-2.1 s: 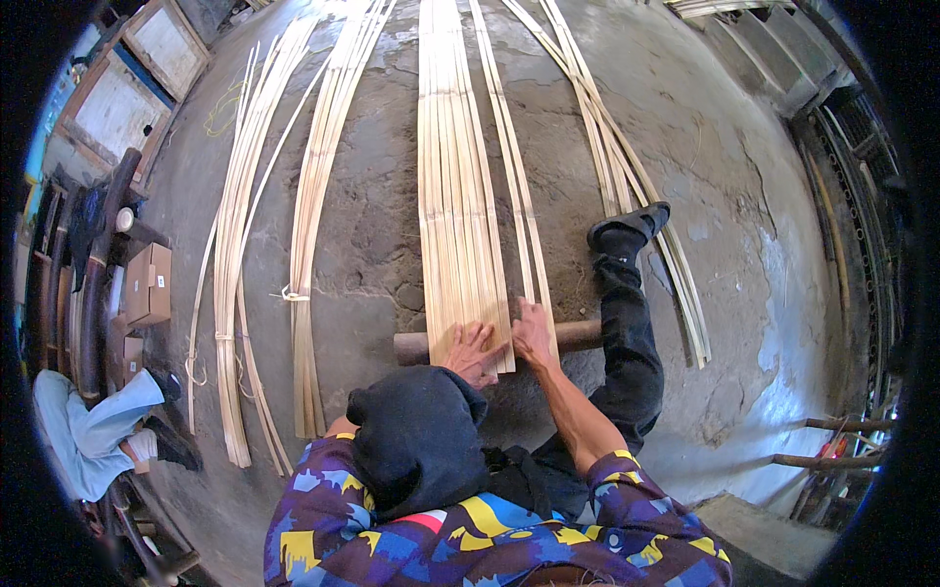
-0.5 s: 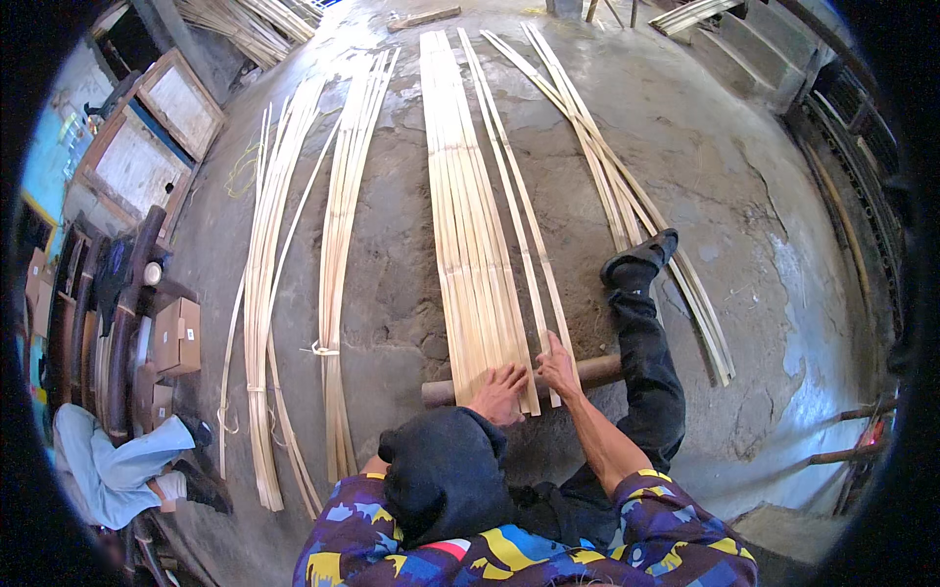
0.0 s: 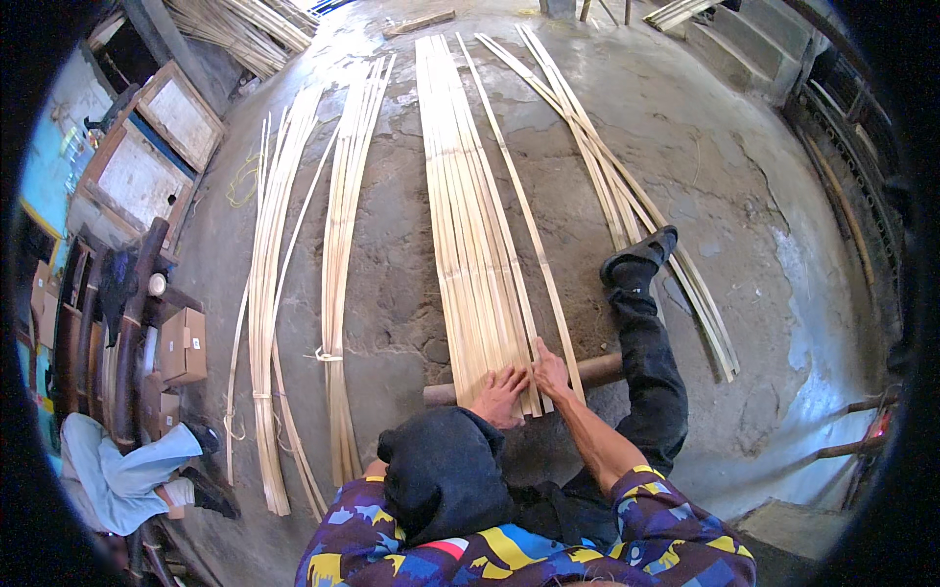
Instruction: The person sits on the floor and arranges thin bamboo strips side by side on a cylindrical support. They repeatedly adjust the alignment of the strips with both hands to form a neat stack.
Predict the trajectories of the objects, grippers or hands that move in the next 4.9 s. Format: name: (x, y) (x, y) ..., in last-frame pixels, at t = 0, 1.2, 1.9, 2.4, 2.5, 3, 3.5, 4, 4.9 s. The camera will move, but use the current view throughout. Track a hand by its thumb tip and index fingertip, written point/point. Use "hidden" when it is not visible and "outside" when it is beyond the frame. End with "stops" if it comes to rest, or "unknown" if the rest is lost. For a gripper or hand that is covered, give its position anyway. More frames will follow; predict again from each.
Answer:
thin pale bamboo strip: (504, 227) (487, 228) (487, 240) (502, 257) (504, 262) (501, 256) (484, 236) (480, 221) (485, 227)
thin pale bamboo strip: (491, 227) (491, 227) (487, 238) (495, 252) (500, 258) (498, 252) (504, 225) stops
left hand: (520, 424)/(527, 376) (522, 424)/(526, 381) (523, 424)/(525, 380) (522, 425)/(522, 379) (521, 426)/(521, 381) (531, 424)/(523, 376) (538, 418)/(531, 373) (538, 415)/(533, 373) (522, 422)/(515, 382)
right hand: (533, 367)/(539, 340) (521, 345)/(525, 333) (520, 355)/(523, 335) (519, 355)/(521, 337) (517, 355)/(520, 336) (520, 349)/(526, 329) (524, 341)/(533, 325) (520, 342)/(528, 329) (515, 366)/(515, 346)

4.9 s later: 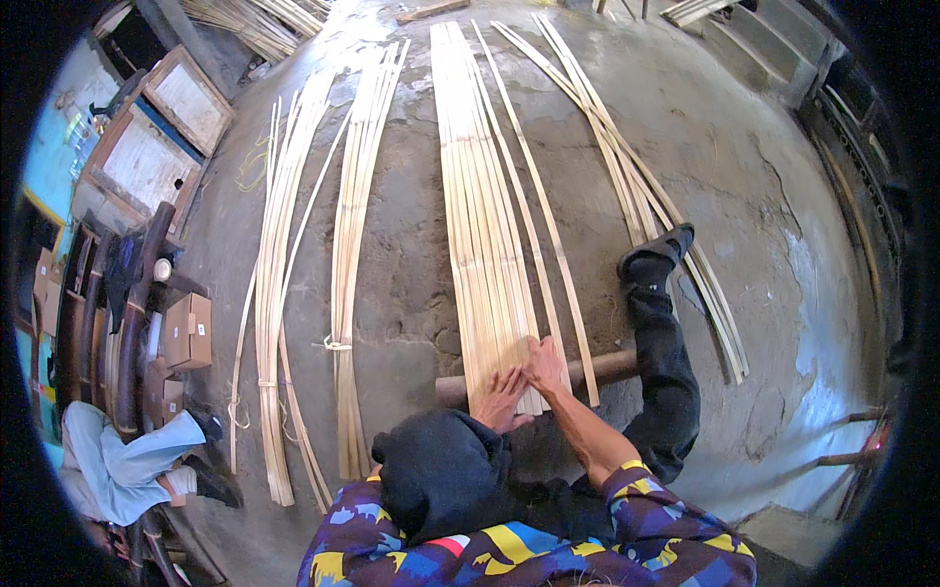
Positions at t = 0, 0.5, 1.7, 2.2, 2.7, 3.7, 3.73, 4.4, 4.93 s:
thin pale bamboo strip: (504, 217) (522, 219) (522, 219) (523, 214) (514, 216) (500, 216) (500, 217) (505, 221) (511, 229)
right hand: (528, 360)/(528, 339) (538, 351)/(540, 341) (563, 345)/(573, 330) (545, 357)/(554, 333) (536, 364)/(545, 338) (517, 344)/(526, 329) (515, 344)/(525, 327) (527, 352)/(533, 332) (528, 351)/(536, 328)

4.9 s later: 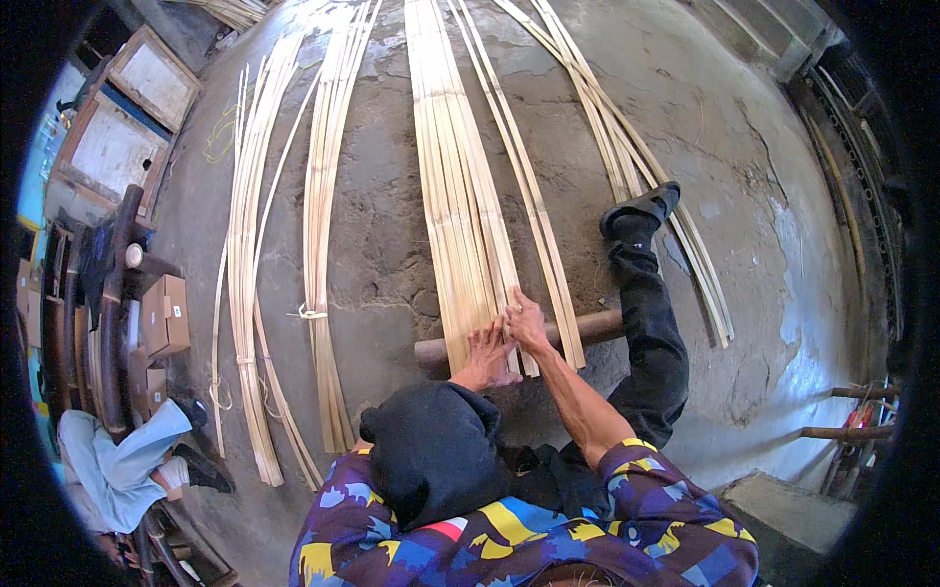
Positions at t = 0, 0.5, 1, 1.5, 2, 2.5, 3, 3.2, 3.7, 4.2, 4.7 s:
thin pale bamboo strip: (489, 183) (493, 186) (513, 186) (500, 184) (493, 166) stops
thin pale bamboo strip: (524, 181) (524, 181) (524, 181) (524, 181) (525, 164) (499, 151) (481, 169) (484, 168) (482, 172) (489, 202) (499, 209)
left hand: (515, 382)/(512, 332) (514, 382)/(506, 329) (515, 381)/(516, 331) (519, 383)/(516, 330) (533, 374)/(524, 332) (533, 370)/(523, 326) (529, 378)/(518, 331) (527, 379)/(519, 333) (517, 382)/(511, 337) stops
right hand: (509, 311)/(516, 287) (506, 312)/(511, 294) (535, 297)/(538, 293) (521, 299)/(527, 279) (562, 303)/(568, 297) (534, 277)/(540, 265) (510, 304)/(514, 281) (511, 303)/(518, 280) (510, 308)/(513, 287) (515, 311)/(509, 297) (511, 293)/(515, 292)

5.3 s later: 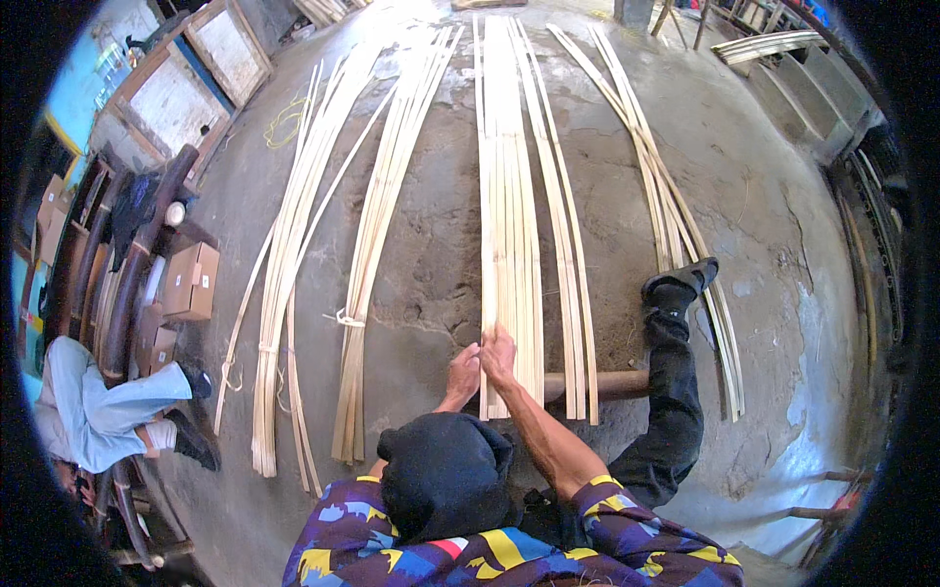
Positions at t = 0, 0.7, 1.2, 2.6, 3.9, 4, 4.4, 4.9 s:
left hand: (476, 351)/(474, 338) (474, 346)/(472, 324) (473, 341)/(471, 336) (528, 422)/(536, 378) (536, 426)/(535, 368) stops
right hand: (484, 334)/(493, 330) (479, 385)/(482, 374) (475, 381)/(477, 363) (589, 351)/(595, 345) (537, 373)/(547, 350) (537, 373)/(549, 349) (539, 372)/(548, 348) (545, 370)/(551, 345)

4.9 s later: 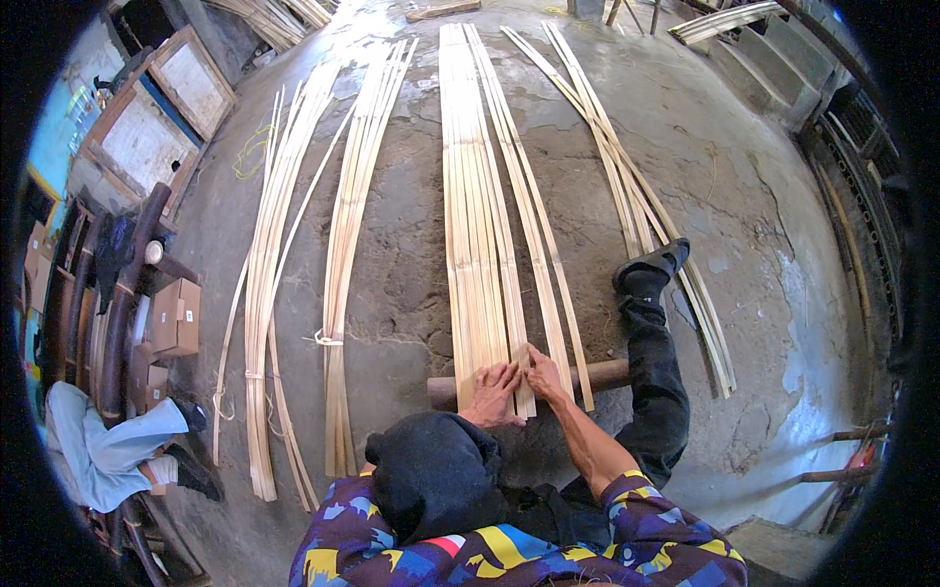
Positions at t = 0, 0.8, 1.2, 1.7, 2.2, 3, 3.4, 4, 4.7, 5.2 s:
right hand: (525, 370)/(529, 344) (526, 368)/(529, 348) (531, 368)/(530, 350) (543, 369)/(548, 349) (539, 370)/(543, 342) (544, 342)/(556, 324) (525, 341)/(535, 325) (513, 352)/(526, 328) (510, 360)/(518, 334) (546, 336)/(551, 320)

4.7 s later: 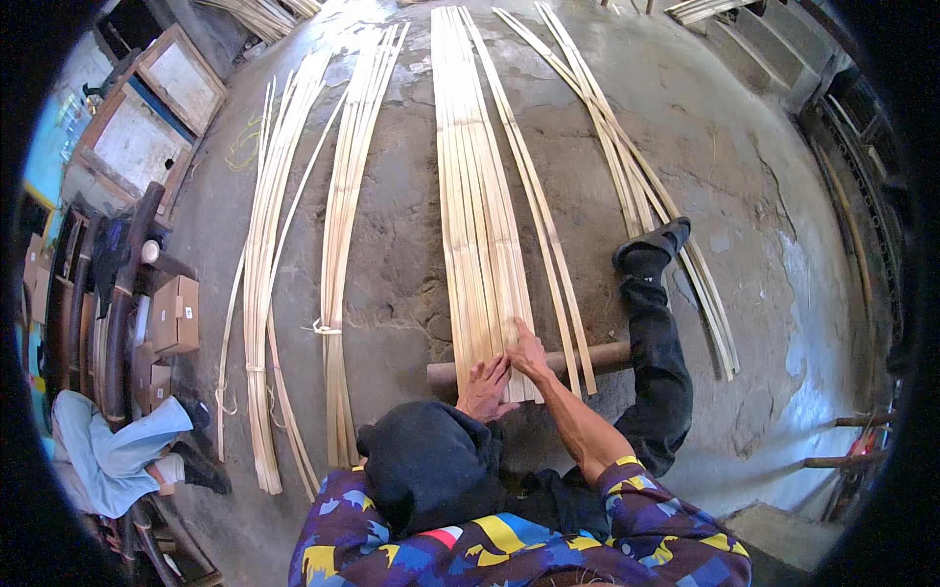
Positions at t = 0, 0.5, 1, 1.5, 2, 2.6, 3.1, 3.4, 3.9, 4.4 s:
thin pale bamboo strip: (535, 203) (535, 203) (535, 203) (525, 204) (511, 196) (498, 201) (497, 219) (499, 220) (494, 203) (494, 203)
thin pale bamboo strip: (546, 201) (546, 201) (546, 201) (546, 201) (546, 201) (546, 201) (546, 201) (546, 201) (556, 210) (516, 187)
left hand: (516, 407)/(511, 364) (528, 403)/(523, 359) (528, 404)/(535, 361) (528, 404)/(519, 358) (517, 405)/(511, 363) (516, 405)/(508, 361) (515, 406)/(512, 363) stops
right hand: (510, 343)/(517, 316) (546, 317)/(550, 302) (541, 344)/(547, 323) (557, 336)/(563, 322) (522, 309)/(530, 295) (511, 339)/(516, 321) (513, 339)/(516, 326) (514, 337)/(514, 325) (574, 332)/(586, 312) (536, 303)/(546, 285)

